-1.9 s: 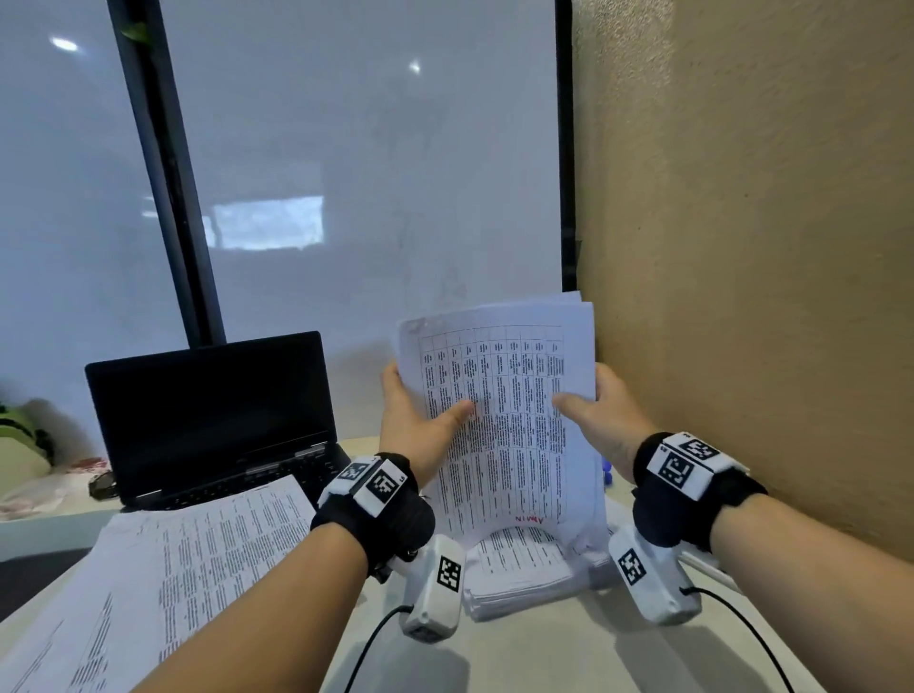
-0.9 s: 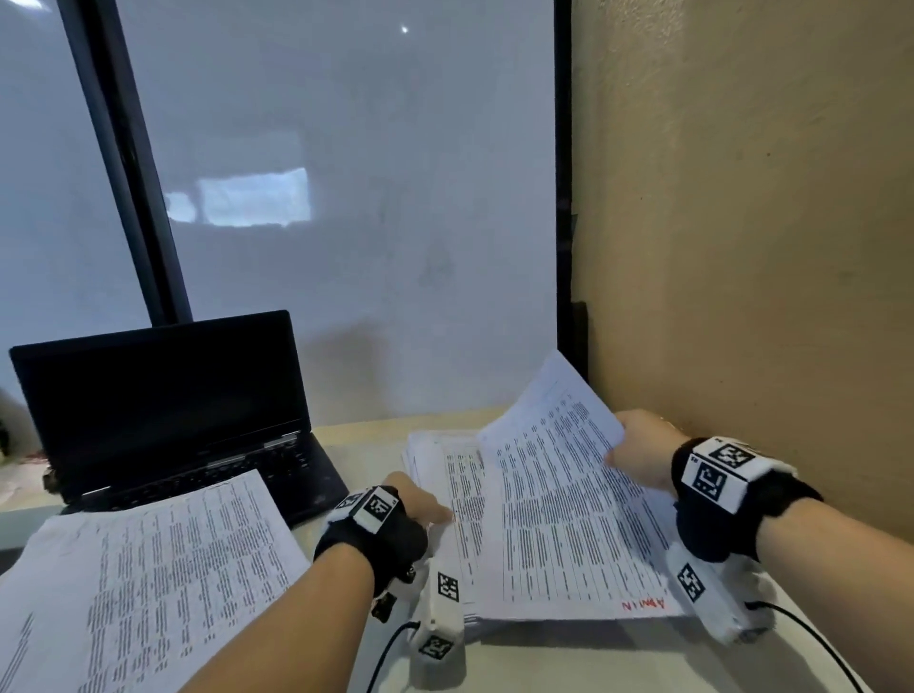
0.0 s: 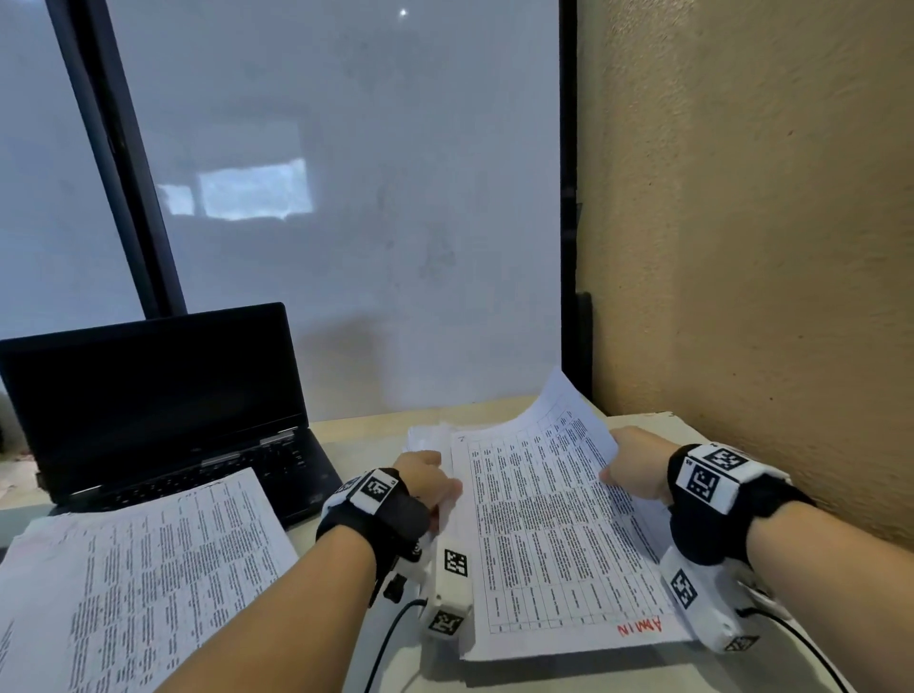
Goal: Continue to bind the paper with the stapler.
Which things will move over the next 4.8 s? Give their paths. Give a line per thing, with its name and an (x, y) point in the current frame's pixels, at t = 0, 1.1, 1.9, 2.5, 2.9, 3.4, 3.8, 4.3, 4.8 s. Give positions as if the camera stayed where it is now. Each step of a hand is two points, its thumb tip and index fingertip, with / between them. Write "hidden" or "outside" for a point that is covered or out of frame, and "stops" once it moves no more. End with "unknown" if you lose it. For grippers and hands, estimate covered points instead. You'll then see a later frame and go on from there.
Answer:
white stapler: hidden hidden hidden hidden hidden (593, 360) (549, 399) (462, 149) (324, 146)
paper packet with red ADMIN label: (554, 526) (517, 445) (499, 414) (486, 412) (474, 418) (482, 448) (457, 439) (450, 461) (427, 473)
left hand: (450, 494)/(445, 471) (416, 389)/(424, 376) (450, 377)/(422, 365) (452, 372)/(437, 361) (440, 369)/(422, 373) (417, 371)/(406, 367) (405, 374)/(381, 375) (394, 385)/(388, 359) (370, 390)/(374, 367)
right hand: (606, 466)/(598, 462) (581, 381)/(578, 359) (591, 416)/(579, 389) (672, 520)/(678, 504) unknown

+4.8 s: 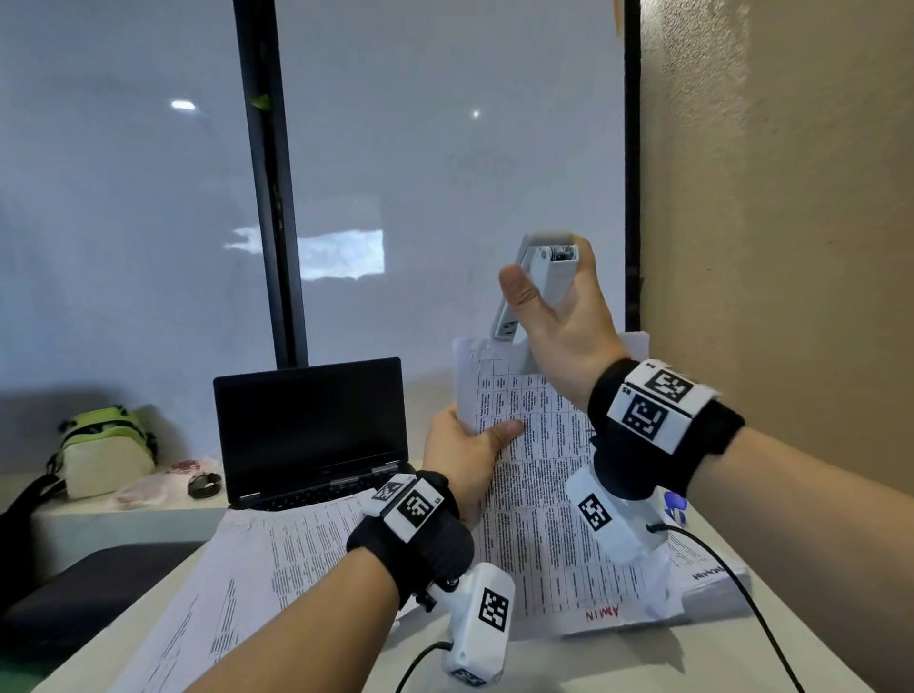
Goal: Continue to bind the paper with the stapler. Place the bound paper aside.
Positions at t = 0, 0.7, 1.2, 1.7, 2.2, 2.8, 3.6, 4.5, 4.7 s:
white stapler: (536, 293) (511, 312) (554, 344) (613, 475) (639, 504) (602, 484) (606, 482) (609, 484) (642, 487)
paper packet with red ADMIN label: (546, 489) (537, 525) (485, 539) (408, 567) (353, 553) stops
paper packet with black ADMIN label: (700, 560) (700, 560) (700, 560) (700, 560) (700, 560) (700, 560) (610, 486) stops
left hand: (515, 425)/(515, 409) (524, 437)/(510, 426) (401, 496)/(407, 484) (422, 533)/(428, 523) (543, 530)/(529, 517) (544, 497)/(507, 461) (547, 514)/(550, 503) (571, 518)/(557, 522) (545, 498)/(539, 499)
right hand: (503, 262)/(530, 244) (484, 256)/(496, 263) (541, 288)/(552, 295) (576, 452)/(593, 436) (609, 489)/(621, 465) (585, 483)/(585, 470) (589, 479)/(588, 470) (601, 487)/(587, 459) (630, 486)/(618, 461)

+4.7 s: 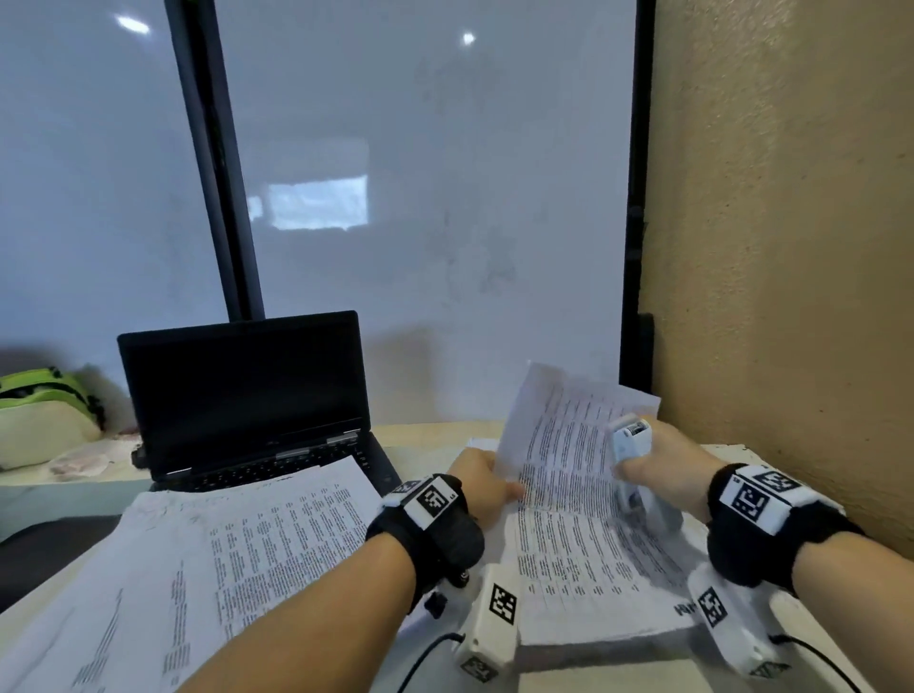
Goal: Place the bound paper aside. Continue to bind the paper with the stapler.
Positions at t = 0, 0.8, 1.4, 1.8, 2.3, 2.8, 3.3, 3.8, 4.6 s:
white stapler: (636, 472) (608, 465) (523, 444) (517, 502) (541, 357) (379, 203) (372, 233) (399, 236) (496, 408)
paper packet with red ADMIN label: (283, 550) (239, 551) outside outside outside outside outside outside hidden
paper packet with black ADMIN label: (586, 507) (494, 545) (369, 497) (348, 526) (386, 536) (393, 557) (384, 567) (437, 646) (274, 597)
left hand: (516, 484)/(509, 483) (318, 658)/(351, 572) (335, 381)/(342, 373) (331, 443)/(310, 431) (333, 434)/(342, 427) (366, 416)/(379, 394) (374, 420)/(379, 397) (425, 430)/(421, 401) (245, 483)/(233, 458)
right hand: (621, 470)/(607, 439) (575, 463)/(560, 431) (480, 442)/(487, 419) (473, 497)/(480, 475) (479, 327)/(505, 306) (310, 91)/(361, 109) (300, 127)/(338, 135) (337, 114)/(360, 140) (451, 353)/(476, 350)

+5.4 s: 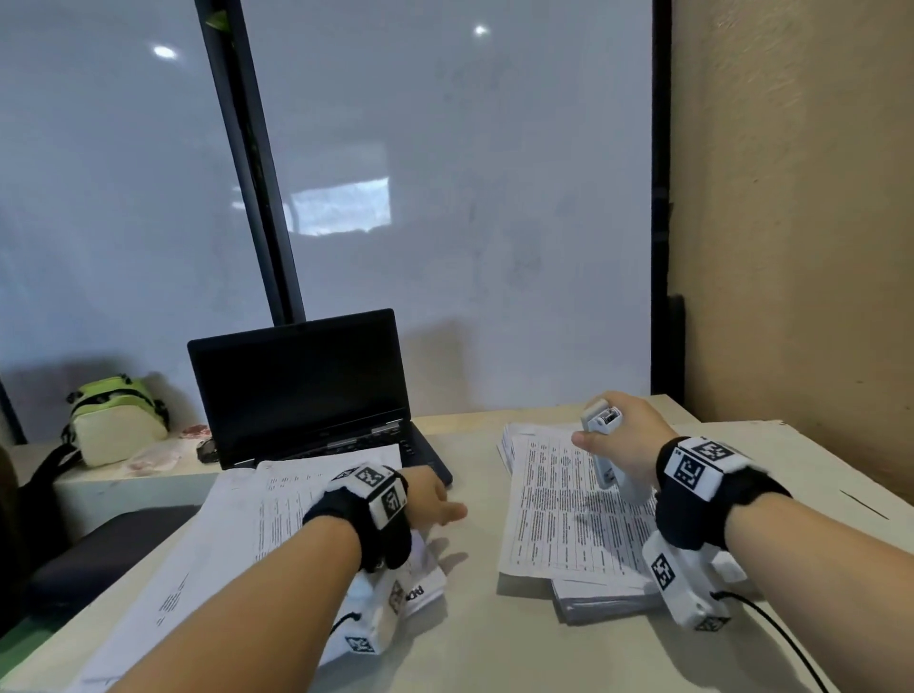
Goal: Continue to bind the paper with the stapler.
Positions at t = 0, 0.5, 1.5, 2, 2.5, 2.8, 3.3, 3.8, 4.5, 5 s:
white stapler: (607, 447) (616, 464) (632, 473) (640, 473) (637, 471) (639, 471) (639, 469) (643, 472) (717, 478) (729, 434)
paper packet marked HR: (574, 512) (583, 511) (606, 520) (600, 499) (600, 511) (602, 509) (599, 500) (606, 494) (603, 474) (619, 442)
left hand: (469, 503)/(439, 519) (531, 498)/(509, 504) (579, 610)/(585, 535) (560, 523)/(571, 517) (593, 596)/(583, 540) (591, 583)/(588, 566) (586, 529)/(552, 504) (561, 458)/(577, 489) (524, 476)/(538, 453) (556, 466)/(535, 449)
right hand: (574, 436)/(587, 424) (587, 448)/(604, 418) (608, 455)/(608, 431) (612, 453)/(614, 429) (613, 453)/(614, 429) (612, 453)/(617, 433) (614, 454)/(616, 434) (621, 451)/(630, 440) (673, 454)/(676, 428) (691, 407)/(688, 387)

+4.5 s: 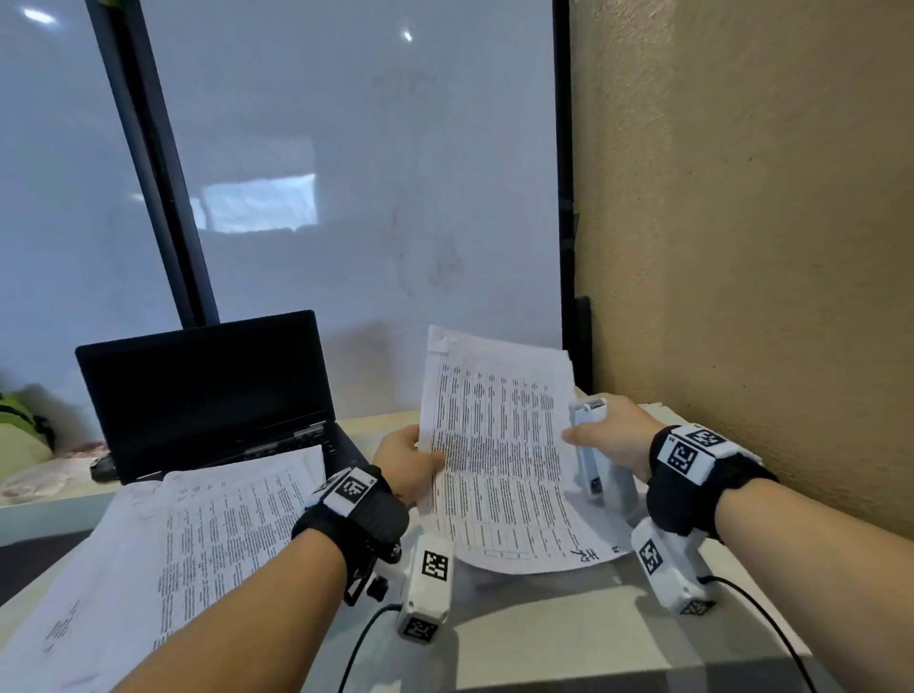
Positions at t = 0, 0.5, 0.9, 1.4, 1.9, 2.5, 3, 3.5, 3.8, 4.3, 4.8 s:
white stapler: (597, 451) (602, 412) (584, 410) (553, 461) (557, 462) stops
paper packet marked HR: (503, 454) (512, 424) (502, 441) (501, 487) (501, 487) (501, 487) (499, 486) (501, 483) stops
left hand: (438, 463)/(451, 441) (463, 451)/(445, 437) (454, 487)/(443, 490) (489, 536)/(478, 491) (483, 532)/(484, 531) (482, 546)/(485, 540) (458, 563)/(470, 512) (483, 506)/(456, 511) (466, 557)/(489, 529) (475, 552)/(488, 535) (485, 507)/(455, 480)
right hand: (563, 433)/(566, 411) (573, 391)/(571, 374) (555, 403)/(551, 388) (528, 444)/(535, 422) (532, 445)/(535, 423) (531, 444)/(532, 420) (532, 443)/(533, 425) (533, 443)/(535, 424) stops

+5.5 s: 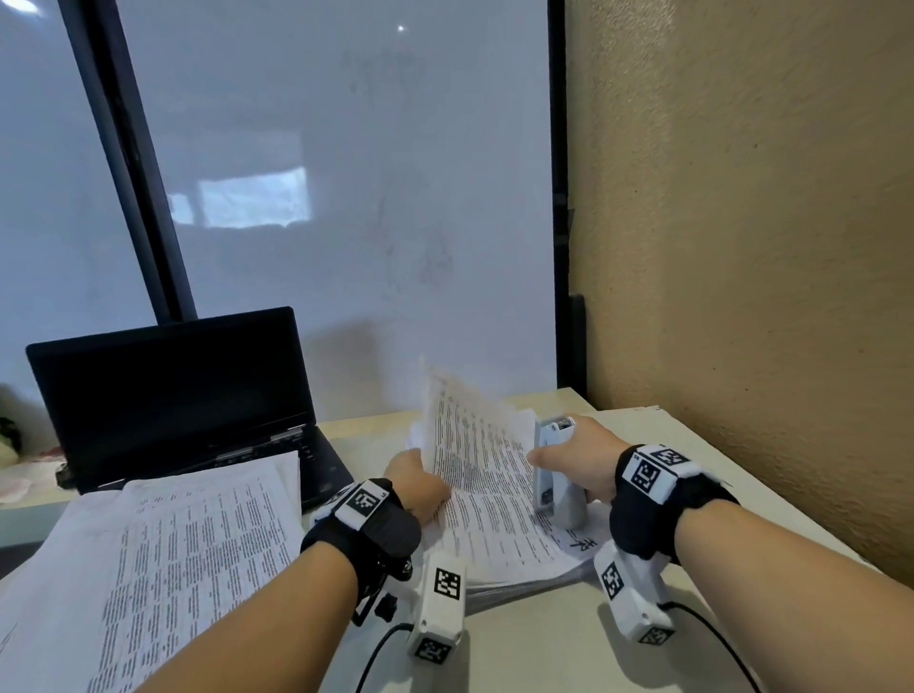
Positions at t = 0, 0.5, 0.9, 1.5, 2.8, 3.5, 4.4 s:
white stapler: (557, 472) (624, 429) (701, 466) (724, 469) (702, 455) stops
paper packet marked HR: (488, 486) (488, 414) (540, 435) (577, 461) (566, 468) stops
left hand: (439, 492)/(441, 481) (403, 435)/(405, 416) (485, 431)/(465, 423) (525, 394)/(474, 379) (438, 339)/(446, 290) (438, 340)/(441, 317) (453, 316)/(431, 291)
right hand: (529, 454)/(533, 432) (593, 426)/(585, 397) (650, 460)/(635, 429) (674, 467)/(654, 420) (652, 452)/(642, 414) (640, 451)/(632, 410) (644, 447)/(633, 409)

